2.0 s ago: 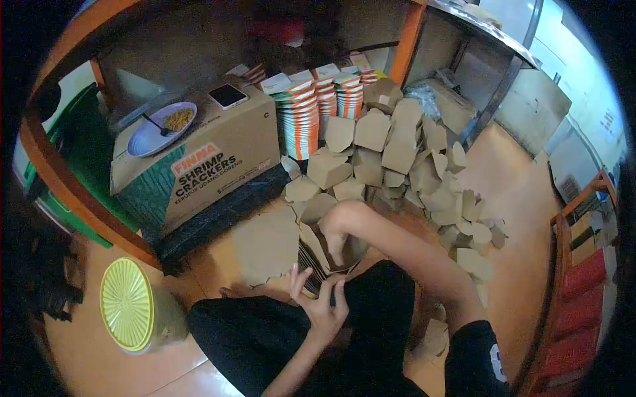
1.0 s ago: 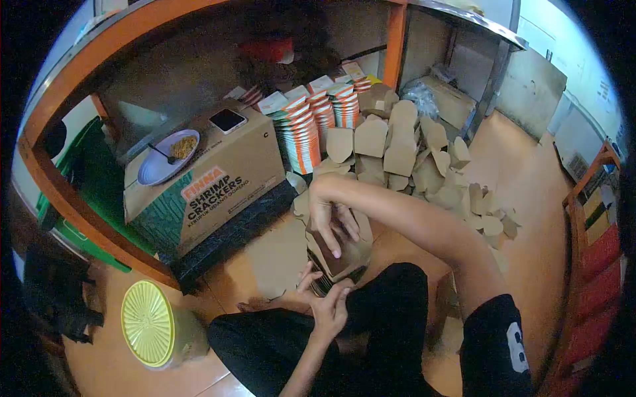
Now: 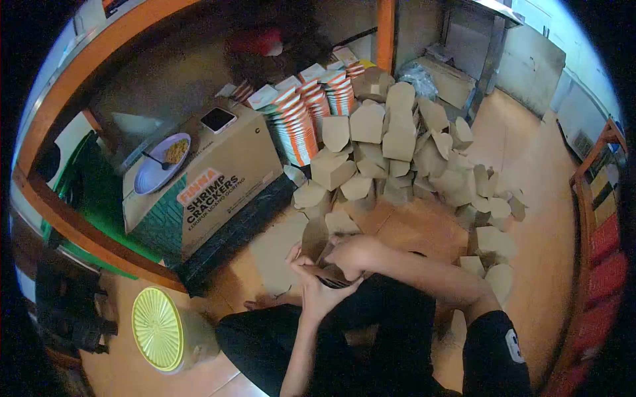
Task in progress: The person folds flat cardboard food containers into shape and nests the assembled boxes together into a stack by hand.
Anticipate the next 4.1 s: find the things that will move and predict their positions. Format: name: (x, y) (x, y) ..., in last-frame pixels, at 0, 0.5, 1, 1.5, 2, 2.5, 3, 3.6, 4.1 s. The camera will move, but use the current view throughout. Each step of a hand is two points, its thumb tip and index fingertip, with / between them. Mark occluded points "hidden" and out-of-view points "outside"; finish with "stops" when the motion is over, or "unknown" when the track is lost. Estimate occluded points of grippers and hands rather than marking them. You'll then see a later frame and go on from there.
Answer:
stack of nested brown cardboard boxes: (326, 254) (323, 254) (326, 256) (337, 265) (328, 264) (328, 264) (328, 264) (317, 276) (325, 266)
brown cardboard food box: (492, 277) (492, 277) (492, 277) (495, 279) (458, 252) (379, 326) (408, 267) (297, 277) (305, 269)
left hand: (356, 276)/(307, 252) (352, 275)/(314, 262) (359, 266)/(305, 251) (342, 281)/(289, 241) (404, 312)/(374, 267) (396, 340)/(353, 287) (333, 320)/(267, 265) (326, 301)/(291, 263) (328, 298)/(282, 254)
right hand: (356, 278)/(337, 266) (358, 276)/(335, 272) (329, 268)/(322, 261) (478, 273)/(479, 265) (468, 234)/(462, 223) (397, 292)/(402, 279) (389, 293)/(374, 257) (322, 298)/(307, 265) (328, 290)/(311, 269)

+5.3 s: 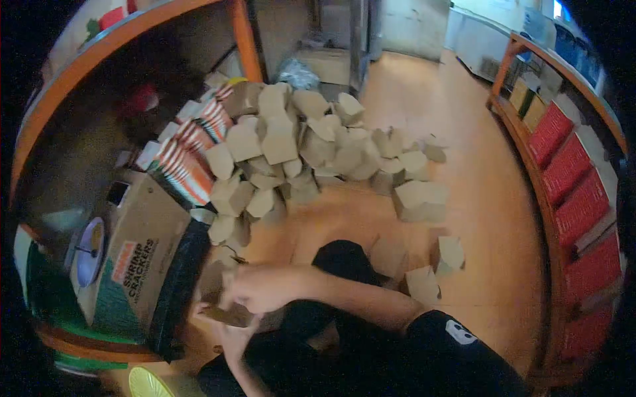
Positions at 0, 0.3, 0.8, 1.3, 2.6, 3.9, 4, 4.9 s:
stack of nested brown cardboard boxes: (231, 293) (244, 295) (238, 289) (238, 289) (241, 306) (245, 295) (246, 296) (248, 315)
brown cardboard food box: (421, 200) (428, 199) (352, 203) (296, 332) (224, 285) (221, 290) (225, 289) (247, 304)
left hand: (265, 313)/(211, 296) (266, 322)/(196, 306) (340, 301)/(303, 277) (307, 335)/(260, 337) (257, 316)/(204, 307) (261, 317)/(195, 292) (261, 320)/(197, 293) (270, 328)/(222, 299)
right hand: (245, 307)/(232, 305) (399, 186)/(405, 175) (372, 204)/(373, 204) (342, 350)/(312, 341) (278, 274)/(258, 257) (256, 314)/(234, 296) (261, 315)/(241, 299) (259, 297)/(240, 297)

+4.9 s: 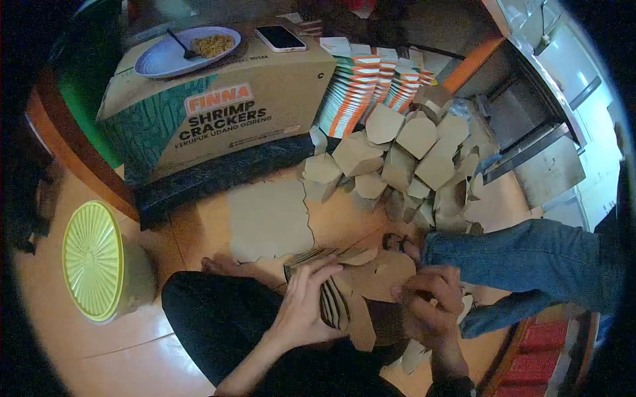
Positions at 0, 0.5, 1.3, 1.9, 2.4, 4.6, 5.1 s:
stack of nested brown cardboard boxes: (323, 288) (329, 293) (335, 282) (349, 291) (329, 275) hidden hidden
left hand: (346, 322)/(338, 265) (351, 327)/(348, 264) (339, 316)/(326, 255) (358, 317)/(335, 275) (334, 300)/(322, 257) unknown
right hand: (402, 303)/(397, 294) (387, 279)/(374, 258) (338, 305)/(321, 279) (348, 307)/(342, 286) (343, 308)/(338, 295) unknown

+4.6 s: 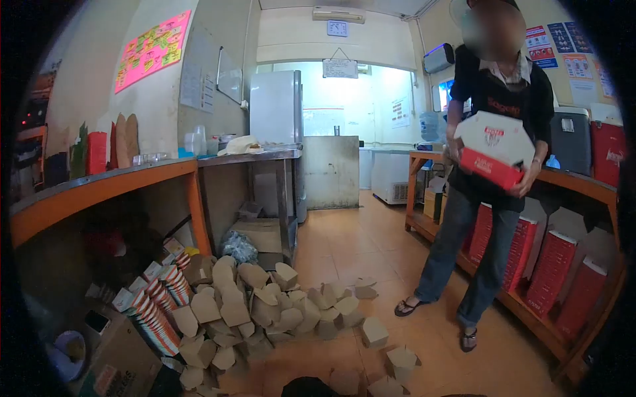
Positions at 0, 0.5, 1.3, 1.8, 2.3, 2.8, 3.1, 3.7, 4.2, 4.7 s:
brown cardboard food box: (345, 381) (345, 381) (345, 381) (345, 381) (345, 381) (344, 379) (344, 378) outside outside (230, 388)

